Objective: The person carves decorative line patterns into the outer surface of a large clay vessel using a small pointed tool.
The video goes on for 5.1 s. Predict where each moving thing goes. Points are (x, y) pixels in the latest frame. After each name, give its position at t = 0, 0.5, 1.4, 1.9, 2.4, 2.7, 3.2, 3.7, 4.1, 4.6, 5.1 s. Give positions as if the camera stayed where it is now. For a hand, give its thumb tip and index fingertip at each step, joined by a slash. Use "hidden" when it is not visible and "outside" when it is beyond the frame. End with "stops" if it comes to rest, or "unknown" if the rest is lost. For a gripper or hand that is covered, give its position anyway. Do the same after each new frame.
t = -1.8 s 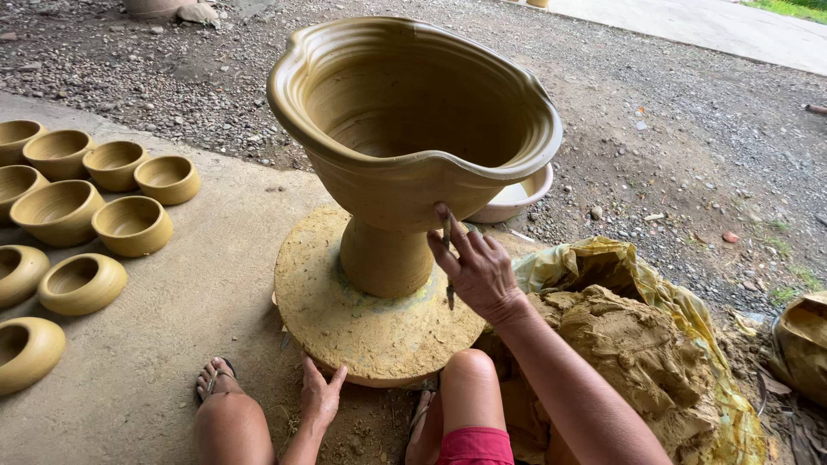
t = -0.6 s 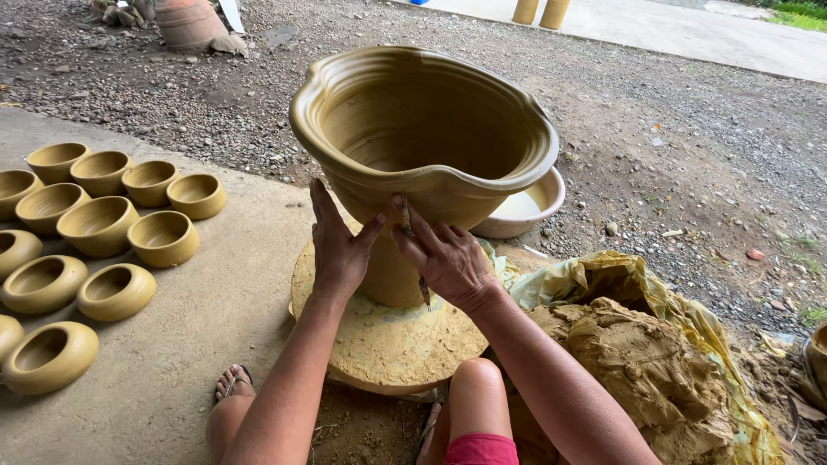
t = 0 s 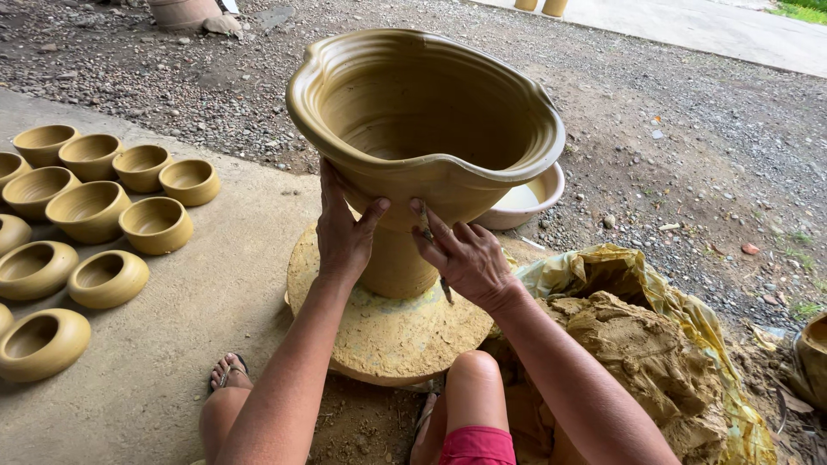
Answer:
thin pointed carving tool: (435, 256) (480, 249) (488, 247) (479, 244) (475, 249) (476, 249) (476, 249) (474, 251) (460, 351) (477, 383) (439, 292)
right hand: (437, 245)/(417, 228) (480, 237)/(459, 225) (487, 237)/(469, 218) (476, 232)/(462, 219) (473, 236)/(459, 220) (473, 234)/(459, 220) (453, 246)/(455, 218) (452, 247)/(451, 218) (458, 346)/(447, 332) (460, 342)/(458, 323) (417, 257)/(428, 244)

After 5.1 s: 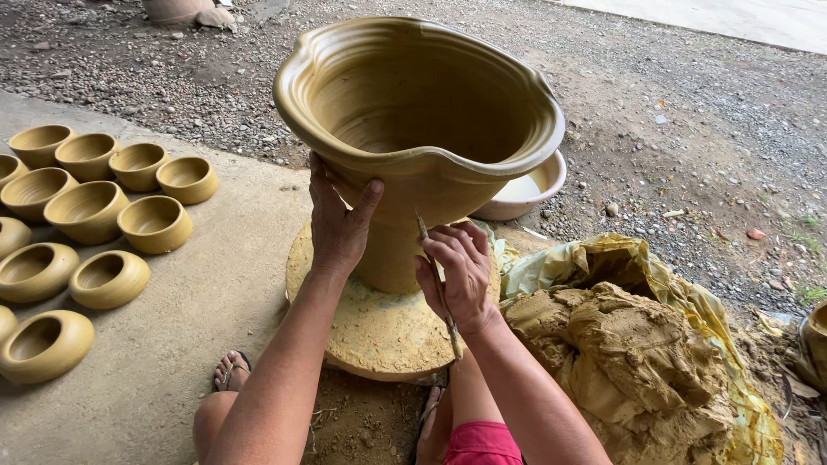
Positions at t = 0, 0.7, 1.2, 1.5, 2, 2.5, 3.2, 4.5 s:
thin pointed carving tool: (438, 287) (419, 266) (418, 263) (418, 261) (416, 258) (417, 257) (421, 257) (493, 231)
right hand: (415, 252)/(426, 238) (404, 229)/(411, 222) (400, 222)/(408, 215) (400, 222)/(409, 212) (401, 219)/(409, 210) (400, 216)/(407, 210) (409, 222)/(411, 215) (475, 231)/(469, 220)

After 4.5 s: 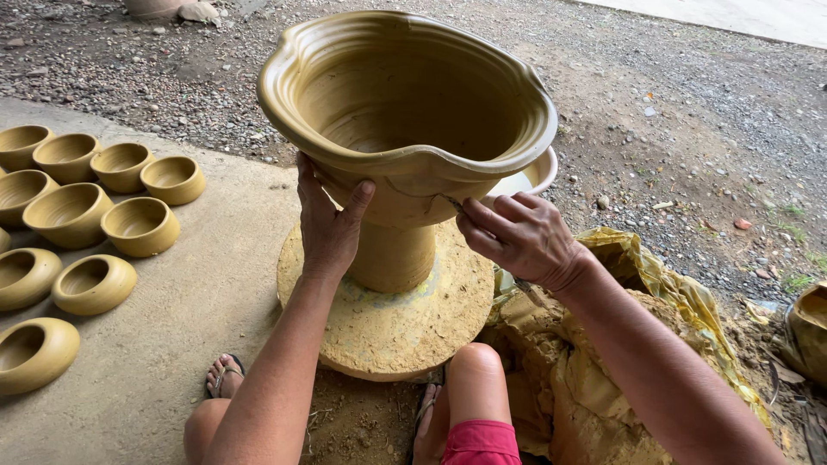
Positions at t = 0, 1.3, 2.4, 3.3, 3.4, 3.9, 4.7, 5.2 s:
thin pointed carving tool: (485, 230) (558, 315) (418, 282) (447, 285) (444, 276) (442, 265) (441, 266) (444, 276)
left hand: (372, 182)/(299, 149) (223, 196)/(276, 234) (386, 222)/(300, 165) (383, 200)/(286, 148) (394, 197)/(292, 149) (398, 198)/(293, 156) stops
right hand: (466, 231)/(460, 219) (512, 273)/(519, 261) (408, 246)/(413, 241) (434, 254)/(443, 241) (433, 243)/(441, 231) (434, 234)/(440, 224) stops

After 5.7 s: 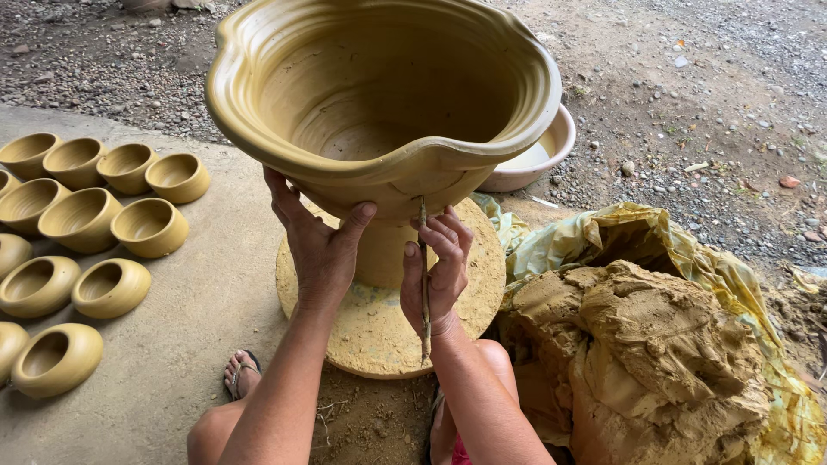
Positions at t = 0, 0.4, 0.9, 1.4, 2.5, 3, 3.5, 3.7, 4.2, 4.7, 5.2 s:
thin pointed carving tool: (424, 280) (416, 277) (419, 279) (430, 283) (438, 275) (425, 289) (438, 278) (435, 276) (429, 273) (462, 276) (460, 278)
left hand: (376, 207)/(263, 161) (377, 206)/(265, 161) (367, 208)/(264, 158) (358, 209)/(258, 149) (363, 214)/(256, 147) (358, 216)/(253, 150) (374, 212)/(258, 161) (376, 211)/(261, 160) (371, 213)/(263, 157) (360, 215)/(262, 152) (362, 214)/(263, 148)
right hand: (411, 240)/(422, 230) (409, 240)/(415, 232) (406, 245)/(412, 240) (418, 252)/(419, 249) (426, 235)/(430, 231) (417, 255)/(420, 250) (422, 241)/(427, 239) (417, 236)/(418, 235) (413, 233)/(413, 233) (442, 240)/(442, 236) (439, 246)/(441, 240)

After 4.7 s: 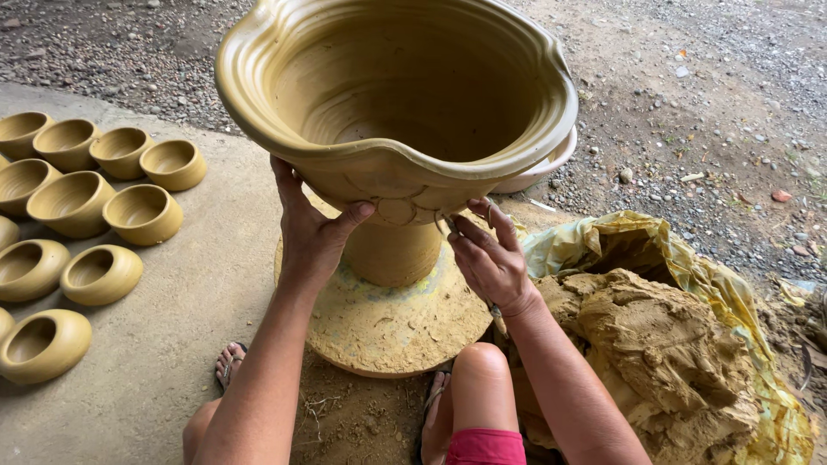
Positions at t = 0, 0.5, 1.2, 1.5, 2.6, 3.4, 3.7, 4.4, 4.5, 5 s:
thin pointed carving tool: (474, 274) (474, 276) (472, 268) (484, 268) (503, 255) (587, 231) (626, 279) (495, 311) (473, 297) (462, 280)
round clay-covered potter's wheel: (389, 280) (390, 278) (390, 277) (393, 274) (394, 278) (394, 280) (398, 277) (398, 277) (398, 277) (407, 271)
left hand: (377, 209)/(276, 141) (377, 208)/(277, 137) (376, 206)/(276, 136) (376, 202)/(275, 135) (376, 205)/(275, 137) (399, 206)/(286, 145) (318, 212)/(305, 198) (359, 214)/(268, 160) (379, 208)/(279, 146) (369, 206)/(266, 144)
right hand: (455, 237)/(455, 233) (453, 244)/(456, 237) (448, 218)/(450, 218) (469, 229)/(472, 224) (469, 216)/(469, 212) (549, 182)/(551, 177) (589, 231)/(588, 229) (472, 278)/(468, 264) (456, 268)/(463, 253) (451, 249)/(461, 237)

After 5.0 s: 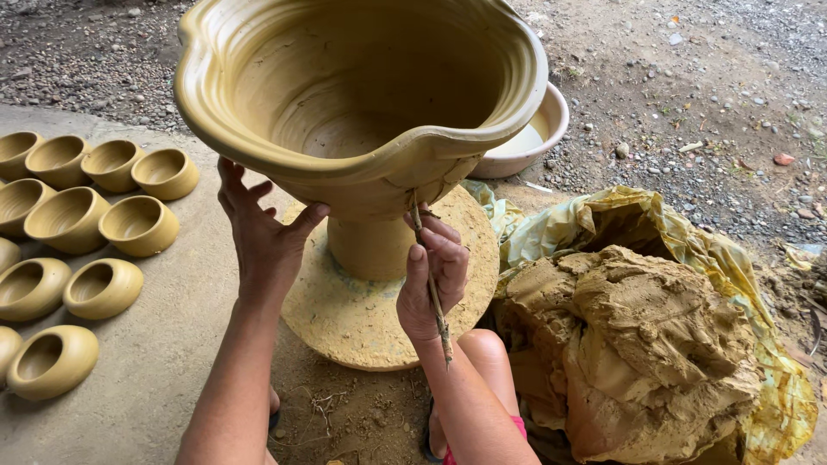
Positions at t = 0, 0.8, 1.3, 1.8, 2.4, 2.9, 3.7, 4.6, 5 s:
thin pointed carving tool: (430, 279) (436, 269) (402, 303) (451, 278) (428, 278) (405, 306) (435, 287) (390, 338) (440, 386)
left hand: (334, 209)/(223, 153) (362, 220)/(235, 162) (372, 221)/(245, 172) (375, 223)/(246, 172) (376, 219)/(246, 175) (375, 219)/(247, 176) (382, 219)/(250, 177) (324, 232)/(261, 191) (277, 250)/(300, 259)
right hand: (417, 248)/(427, 235) (430, 237)/(437, 230) (395, 253)/(398, 256) (443, 237)/(454, 229) (421, 235)/(430, 230) (397, 266)/(394, 266) (428, 229)/(433, 226) (358, 286)/(368, 285) (389, 334)/(389, 332)

